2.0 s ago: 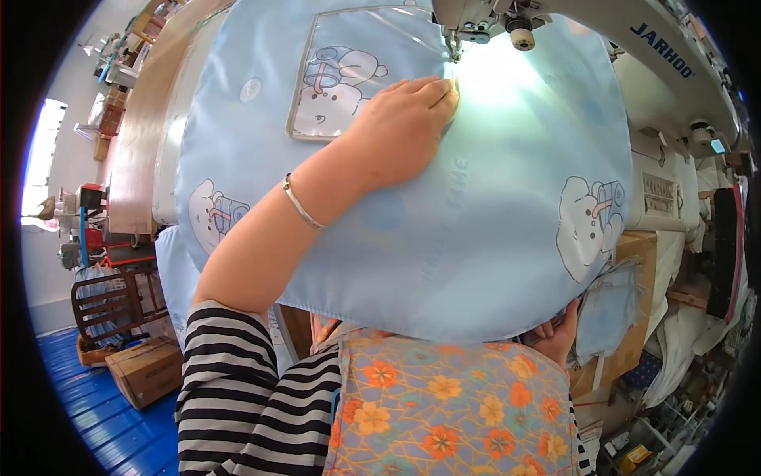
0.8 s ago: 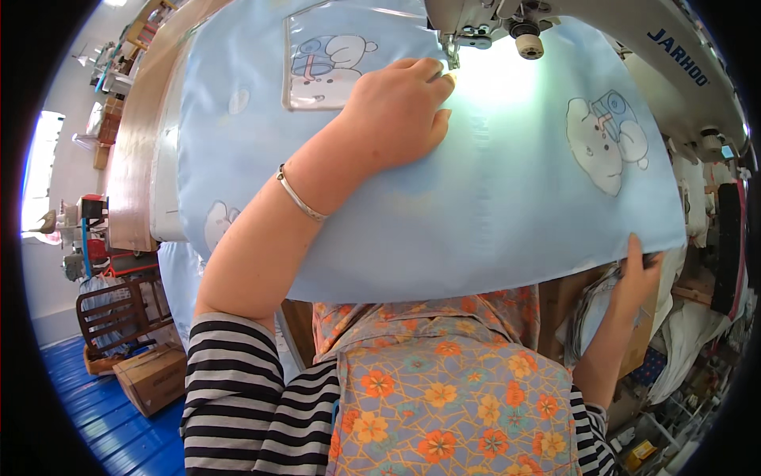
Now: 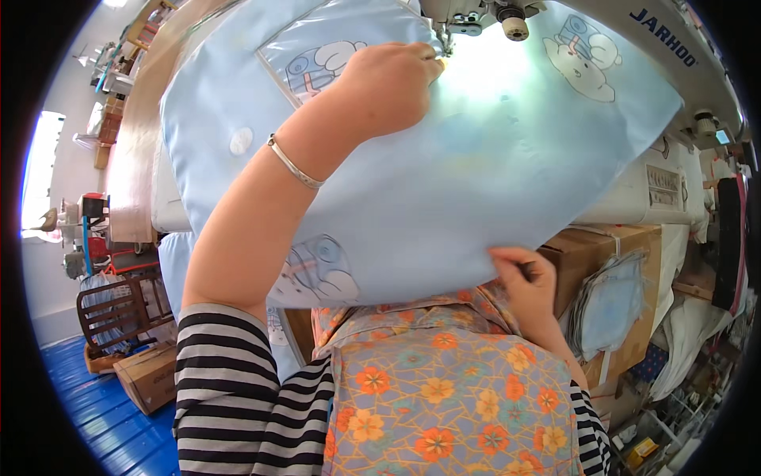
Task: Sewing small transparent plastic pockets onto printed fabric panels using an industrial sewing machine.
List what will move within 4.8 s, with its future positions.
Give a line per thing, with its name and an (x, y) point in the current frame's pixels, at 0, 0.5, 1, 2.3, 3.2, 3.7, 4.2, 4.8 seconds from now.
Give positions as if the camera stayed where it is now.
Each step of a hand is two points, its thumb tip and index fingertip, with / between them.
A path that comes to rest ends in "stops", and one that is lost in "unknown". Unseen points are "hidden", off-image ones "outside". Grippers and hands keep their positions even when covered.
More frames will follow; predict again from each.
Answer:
light blue puppy-print fabric panel: (392, 131) (381, 131) (382, 130) (377, 132) (369, 99) (332, 105) (324, 109) (304, 86)
clear plastic pocket with gray trim: (345, 59) (336, 81) (346, 87) (354, 75) (351, 31) (344, 26) stops
small metal thread snips: hidden hidden hidden (467, 142) (475, 96) (393, 78) (313, 73) (566, 128)
left hand: (413, 79)/(434, 66) (425, 80)/(432, 73) (440, 105)/(444, 81) (259, 151)/(274, 132) (265, 85)/(276, 74) (246, 104)/(244, 85) (269, 82)/(268, 82) (269, 141)/(259, 127)
right hand: (493, 263)/(487, 253) (605, 181)/(600, 167) (627, 103)/(620, 93) (478, 143)/(463, 128) (481, 98)/(462, 77) (531, 106)/(512, 84) (306, 81)/(315, 68) (539, 126)/(545, 107)

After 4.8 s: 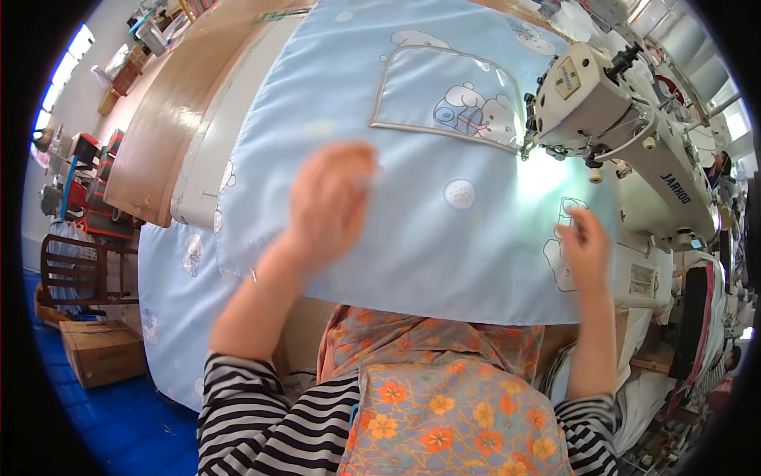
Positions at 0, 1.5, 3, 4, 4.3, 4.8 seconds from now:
light blue puppy-print fabric panel: (422, 149) (407, 24) hidden hidden hidden hidden
light blue puppy-print fabric panel: (190, 297) (190, 297) (204, 311) (361, 219) (401, 210) (432, 232)
clear plastic pocket with gray trim: (449, 99) outside hidden hidden hidden hidden
small metal thread snips: (579, 231) hidden hidden hidden hidden (569, 301)
left hand: (363, 182)/(369, 168) (449, 111)/(457, 97) (256, 291)/(244, 279) (485, 163)/(494, 148) (494, 160)/(500, 144) (354, 140)/(350, 112)
right hand: (560, 226)/(567, 212) (600, 169)/(598, 168) (592, 245)/(592, 232) (510, 247)/(496, 229) (528, 235)/(517, 220) (575, 308)/(567, 295)

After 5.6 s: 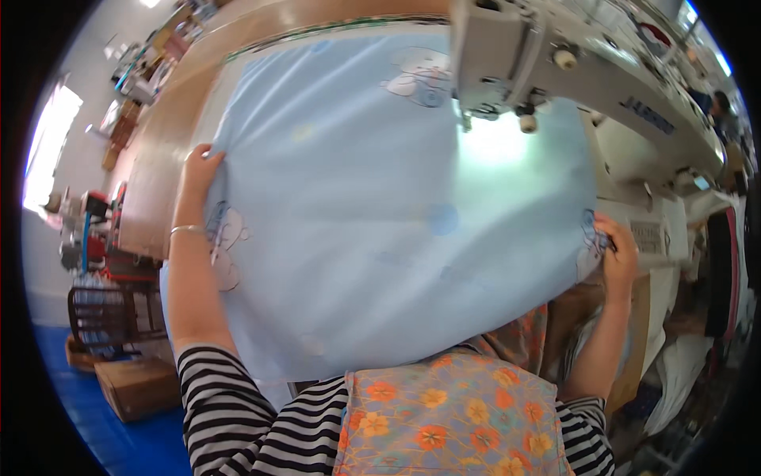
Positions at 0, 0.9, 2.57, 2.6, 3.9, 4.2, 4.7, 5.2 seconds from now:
light blue puppy-print fabric panel: (392, 208) (461, 220) (409, 253) stops
clear plastic pocket with gray trim: hidden hidden (571, 295) (557, 289) (390, 239) (395, 232) (387, 268) (386, 285)
small metal thread snips: (608, 243) (596, 236) (487, 344) (484, 347) (578, 249) (541, 239) (518, 218) (518, 214)
left hand: (220, 154)/(211, 147) (243, 108)/(236, 88) (531, 324)/(534, 284) (497, 304)/(501, 276) (377, 178)/(364, 139) (467, 176)/(460, 163) (462, 191)/(461, 185) (464, 214)/(468, 210)
right hand: (610, 247)/(599, 226) (596, 231)/(594, 216) (522, 325)/(529, 318) (504, 325)/(507, 319) (576, 237)/(575, 216) (531, 232)/(527, 219) (484, 212)/(491, 208) (489, 218)/(485, 212)

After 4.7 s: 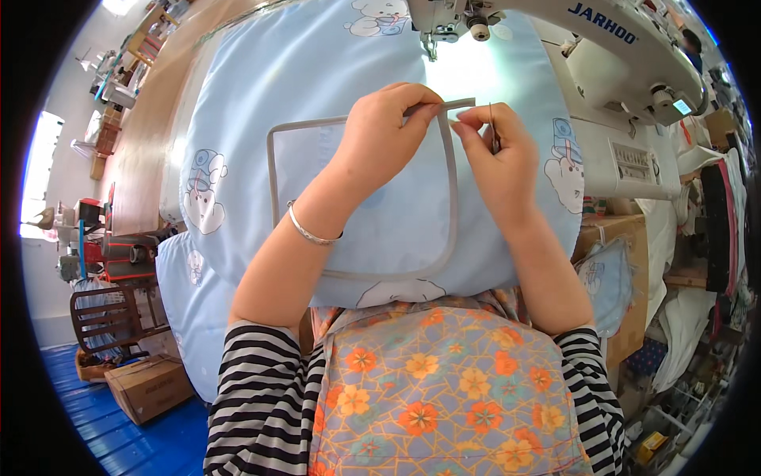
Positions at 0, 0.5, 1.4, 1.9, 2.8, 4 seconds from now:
light blue puppy-print fabric panel: (380, 167) (380, 167) (373, 141) (383, 136) (374, 141) (369, 142)
clear plastic pocket with gray trim: (363, 196) (363, 212) (346, 127) (353, 133) (357, 124) (355, 106)
small metal thread snips: (492, 133) (492, 129) (448, 58) (453, 86) (460, 90) (442, 135)
left hand: (430, 110)/(430, 106) (434, 129)/(438, 125) (429, 99)/(431, 76) (432, 100)/(431, 78) (432, 93)/(432, 77) (191, 230)/(175, 224)
right hand: (456, 130)/(463, 125) (461, 135)/(458, 130) (438, 66)/(444, 63) (460, 87)/(445, 72) (467, 94)/(453, 77) (459, 130)/(442, 117)

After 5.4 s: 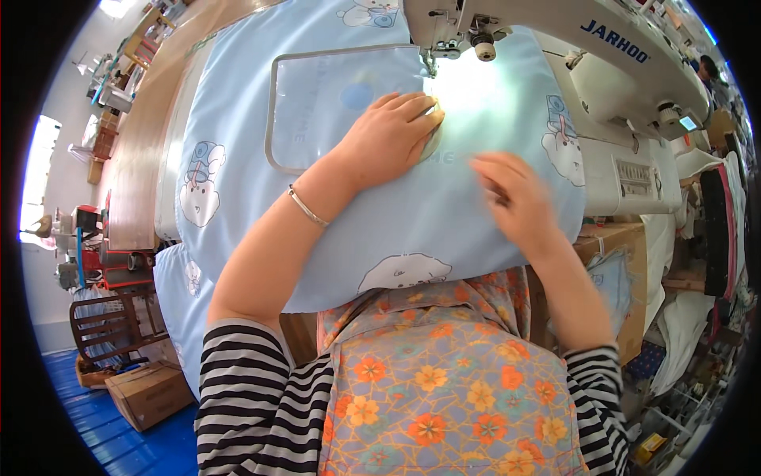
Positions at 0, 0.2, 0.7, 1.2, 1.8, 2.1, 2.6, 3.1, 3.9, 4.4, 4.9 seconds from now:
light blue puppy-print fabric panel: (380, 149) (384, 145) (383, 142) (387, 139) (391, 150) (392, 149) (392, 155) (388, 164) (383, 162) (393, 168) (396, 154)
clear plastic pocket with gray trim: (354, 109) (354, 107) (354, 98) (351, 80) (347, 78) (344, 85) (341, 90) (341, 103) (346, 108) (358, 111) (365, 96)
small metal thread snips: (497, 194) (602, 254) (573, 267) (572, 270) (571, 274) (609, 229) (523, 284) (592, 260) (609, 261) (627, 231) (631, 228)
left hand: (433, 132)/(446, 113) (434, 132)/(447, 114) (429, 124)/(445, 110) (419, 104)/(436, 98) (417, 91)/(434, 85) (419, 96)/(434, 87) (420, 97)/(430, 85) (426, 95)/(430, 87) (431, 99)/(431, 87) (431, 109)/(436, 89) (433, 112)/(437, 92)
right hand: (502, 182)/(491, 165) (576, 238)/(582, 228) (554, 264)/(558, 262) (532, 283)/(535, 272) (557, 258)/(576, 242) (592, 220)/(613, 205) (498, 288)/(501, 278) (565, 249)/(587, 220) (578, 253)/(580, 237) (604, 234)/(604, 216) (611, 215)/(617, 206)

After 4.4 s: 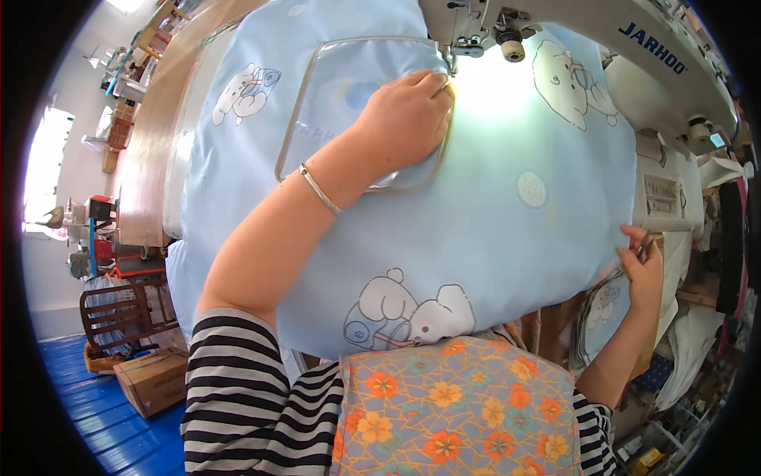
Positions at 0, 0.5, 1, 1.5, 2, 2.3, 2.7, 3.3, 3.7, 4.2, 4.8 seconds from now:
light blue puppy-print fabric panel: (404, 173) (408, 158) (411, 164) (412, 155) (422, 142) (422, 138) (409, 139) (397, 150) (391, 156) (384, 157) (383, 174)
clear plastic pocket with gray trim: (366, 113) (373, 97) (372, 99) (374, 91) (374, 73) (369, 66) (360, 70) (358, 79) (357, 100) (355, 110) (367, 112)
small metal thread snips: (646, 245) (649, 241) (626, 278) (596, 314) (601, 289) (625, 264) (619, 257) (577, 258) (628, 181) (581, 133) (466, 173)
left hand: (444, 112)/(449, 90) (445, 115)/(450, 93) (451, 135)/(453, 104) (448, 129)/(454, 105) (429, 114)/(449, 98) (424, 106)/(445, 92) (419, 96)/(439, 86) (429, 92)/(446, 83) (442, 105)/(448, 89) (447, 139)/(455, 108) (277, 181)/(289, 165)
right hand: (621, 248)/(622, 228) (630, 227)/(636, 217) (562, 291)/(562, 287) (577, 291)/(586, 288) (586, 265)/(591, 269) (605, 241)/(622, 230) (594, 233)/(610, 214) (544, 253)/(541, 244) (611, 177)/(606, 169) (573, 136)/(565, 120) (478, 164)/(465, 152)

